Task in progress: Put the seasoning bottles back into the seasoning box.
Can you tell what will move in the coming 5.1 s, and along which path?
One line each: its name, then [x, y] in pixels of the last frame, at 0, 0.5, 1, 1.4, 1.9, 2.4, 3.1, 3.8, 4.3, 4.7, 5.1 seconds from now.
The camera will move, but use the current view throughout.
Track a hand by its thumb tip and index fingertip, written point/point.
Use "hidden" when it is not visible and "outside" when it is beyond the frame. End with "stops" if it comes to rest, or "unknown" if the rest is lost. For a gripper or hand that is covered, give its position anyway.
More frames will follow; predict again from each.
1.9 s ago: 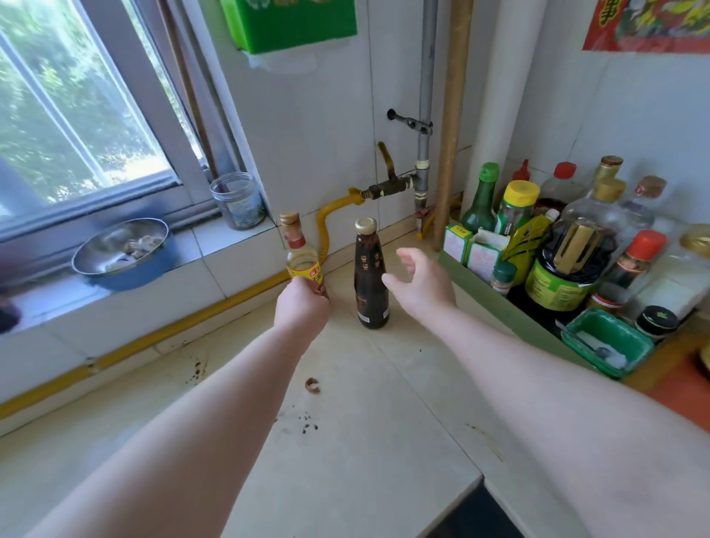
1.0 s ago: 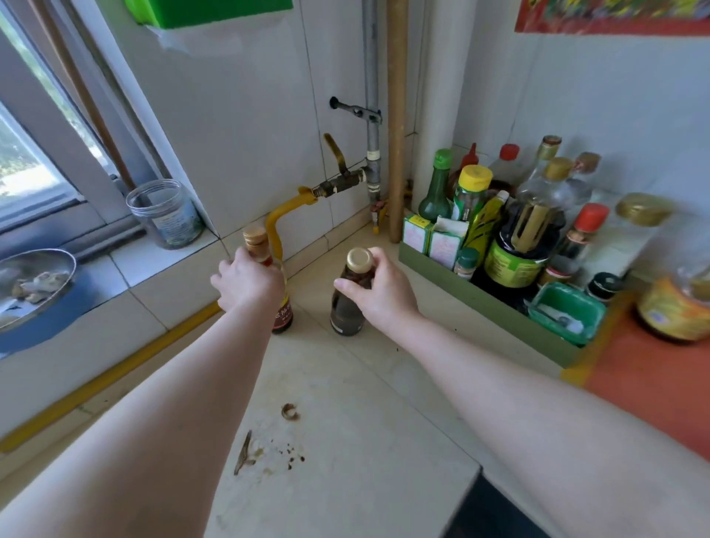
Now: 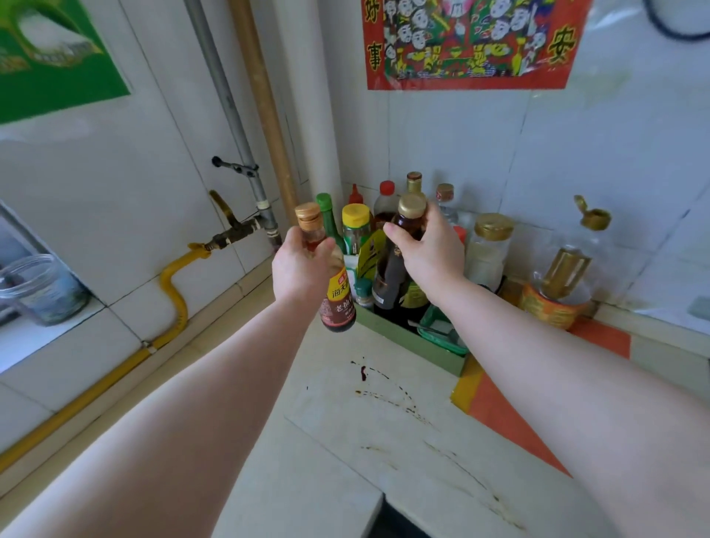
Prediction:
soy sauce bottle with yellow and red label: [331, 275] [326, 290] [379, 276] [411, 271] [407, 281] [411, 284] [402, 262] stops
dark sauce bottle with gold cap: [396, 257] [386, 272] [376, 253] stops
large clear jug with orange label and flip cap: [564, 275] [564, 275] [564, 275] [564, 275] [564, 275] [564, 275] [563, 283] [571, 279] [570, 270] [553, 262] [577, 251]
left hand: [327, 235]/[319, 232] [320, 250]/[313, 246] [382, 238]/[375, 231] [421, 241]/[410, 238] [412, 251]/[403, 250] [419, 271]/[393, 254] [536, 219]/[541, 211] [572, 227]/[610, 201] [536, 219]/[555, 176] [479, 234]/[502, 220] [460, 254]/[489, 243]
right hand: [386, 219]/[405, 209] [372, 245]/[387, 235] [422, 265]/[412, 260] [462, 295]/[443, 290] [464, 304]/[452, 305] [459, 299]/[446, 300] [602, 228]/[589, 217] [596, 237]/[599, 214] [558, 250]/[597, 226] [531, 242]/[587, 219] [552, 251]/[570, 242]

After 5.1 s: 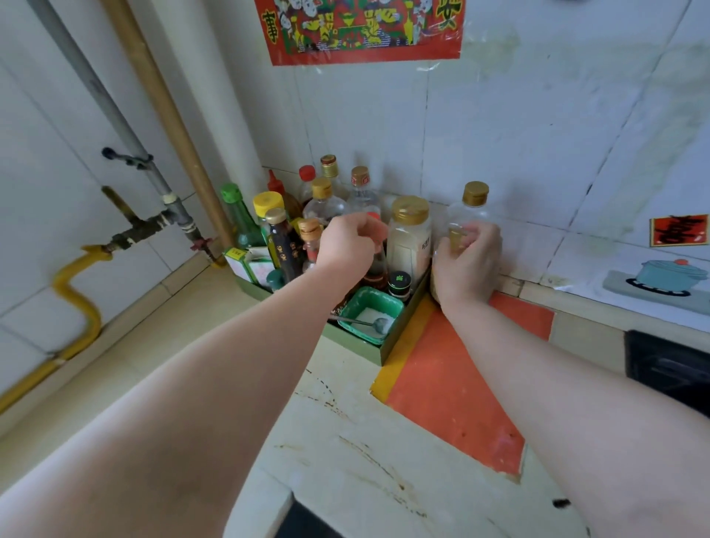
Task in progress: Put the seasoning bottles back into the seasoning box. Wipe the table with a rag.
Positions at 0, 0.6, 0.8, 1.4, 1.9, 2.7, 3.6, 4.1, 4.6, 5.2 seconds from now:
large clear jug with orange label and flip cap: [466, 235] [403, 332] hidden hidden hidden hidden hidden hidden hidden hidden
left hand: [357, 244]/[385, 231] [61, 396]/[48, 406] outside unknown
right hand: [451, 235]/[469, 225] [166, 344]/[162, 344] [6, 478]/[10, 473] outside unknown

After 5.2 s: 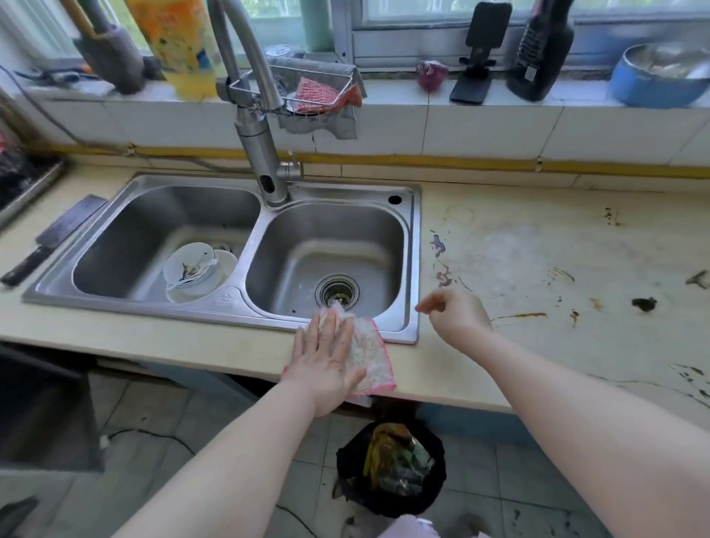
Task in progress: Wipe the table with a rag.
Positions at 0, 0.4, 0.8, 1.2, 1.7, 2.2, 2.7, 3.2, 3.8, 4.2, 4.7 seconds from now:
white rag with pink edging: [357, 355] [433, 352] [457, 320] [457, 291] [459, 235] [475, 206] [559, 233] [512, 251] [463, 255] [543, 283] [657, 297]
left hand: [363, 363]/[349, 316] [462, 372]/[442, 319] [485, 335]/[441, 291] [486, 306]/[442, 266] [484, 249]/[448, 215] [489, 217]/[473, 190] [578, 246]/[566, 218] [494, 232]/[482, 215] [461, 242]/[447, 228] [547, 275]/[532, 255] [685, 302]/[661, 279]
right hand: [443, 309]/[416, 307] [555, 329]/[524, 313] [571, 317]/[543, 309] [559, 298]/[532, 287] [537, 251]/[518, 238] [554, 239]/[533, 233] [653, 266]/[625, 244] [627, 259]/[594, 237] [599, 267]/[576, 246] [691, 292]/[663, 278] outside

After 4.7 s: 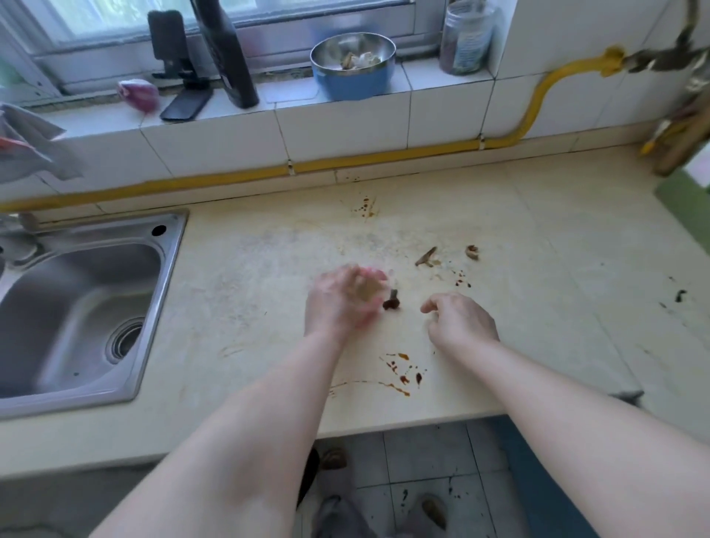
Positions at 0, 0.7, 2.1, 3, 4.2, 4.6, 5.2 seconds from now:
white rag with pink edging: [361, 293] [284, 356] [354, 383] [376, 323] [234, 211] [326, 191] [322, 194]
left hand: [382, 293]/[369, 272] [277, 365]/[274, 329] [353, 388]/[344, 355] [384, 340]/[377, 303] [254, 208]/[241, 204] [331, 204]/[338, 186] [319, 184]/[323, 181]
right hand: [440, 315]/[423, 300] [380, 331]/[356, 322] [442, 362]/[422, 341] [478, 320]/[465, 312] [364, 216]/[351, 218] [405, 223]/[390, 222] [409, 219]/[392, 219]

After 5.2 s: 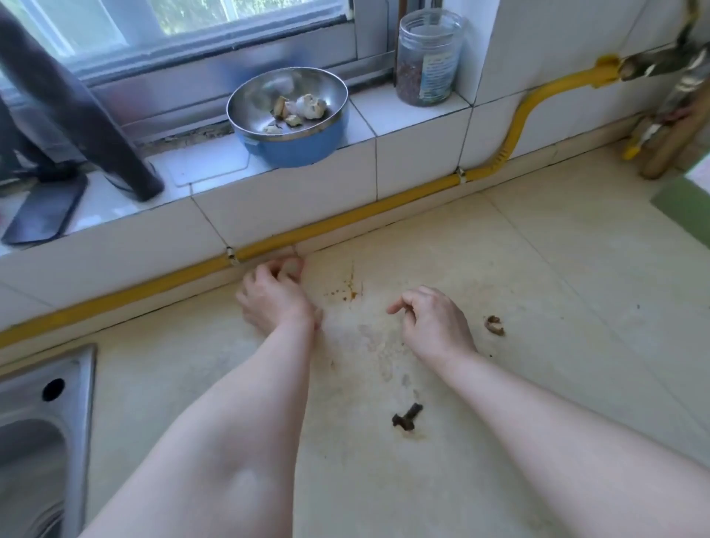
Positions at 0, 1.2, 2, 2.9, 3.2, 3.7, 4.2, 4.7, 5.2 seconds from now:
white rag with pink edging: [282, 283] [470, 313] [441, 385] [363, 365] stops
brown food scraps: [407, 418] [407, 418] [456, 376] [481, 359] [493, 367] [507, 395] outside outside outside
left hand: [277, 276]/[280, 267] [459, 270]/[458, 252] [437, 382]/[419, 352] [467, 370]/[487, 331] [485, 368]/[487, 359] [486, 406]/[493, 397] outside outside outside
right hand: [411, 307]/[388, 309] [489, 299]/[492, 268] [538, 346]/[513, 322] [555, 330]/[522, 317] [552, 351]/[519, 340] [489, 356]/[475, 394] outside outside outside

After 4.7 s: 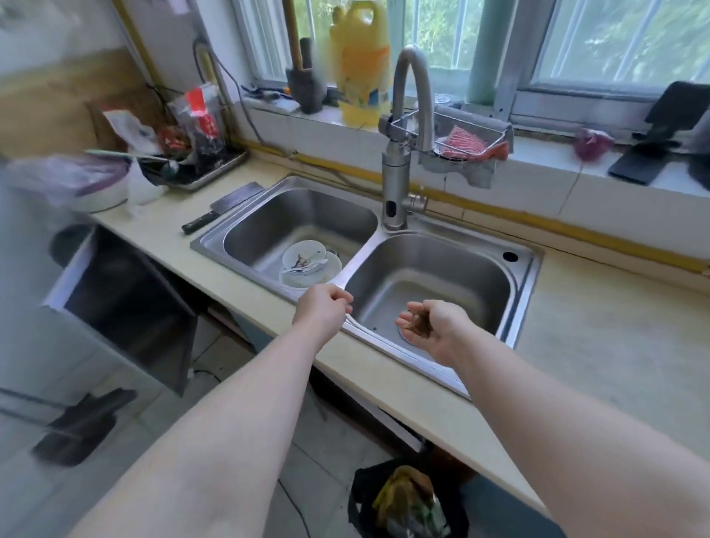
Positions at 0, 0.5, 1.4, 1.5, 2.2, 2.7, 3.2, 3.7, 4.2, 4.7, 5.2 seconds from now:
brown food scraps: [420, 322] [320, 249] [296, 258] [296, 258] hidden hidden hidden hidden hidden hidden hidden
left hand: [336, 301]/[352, 302] [257, 252]/[269, 250] [413, 261]/[423, 266] [464, 282]/[475, 290] outside outside outside outside outside outside outside
right hand: [422, 311]/[410, 309] [325, 245]/[315, 247] [466, 288]/[463, 291] [535, 331]/[532, 326] outside outside outside outside outside outside outside

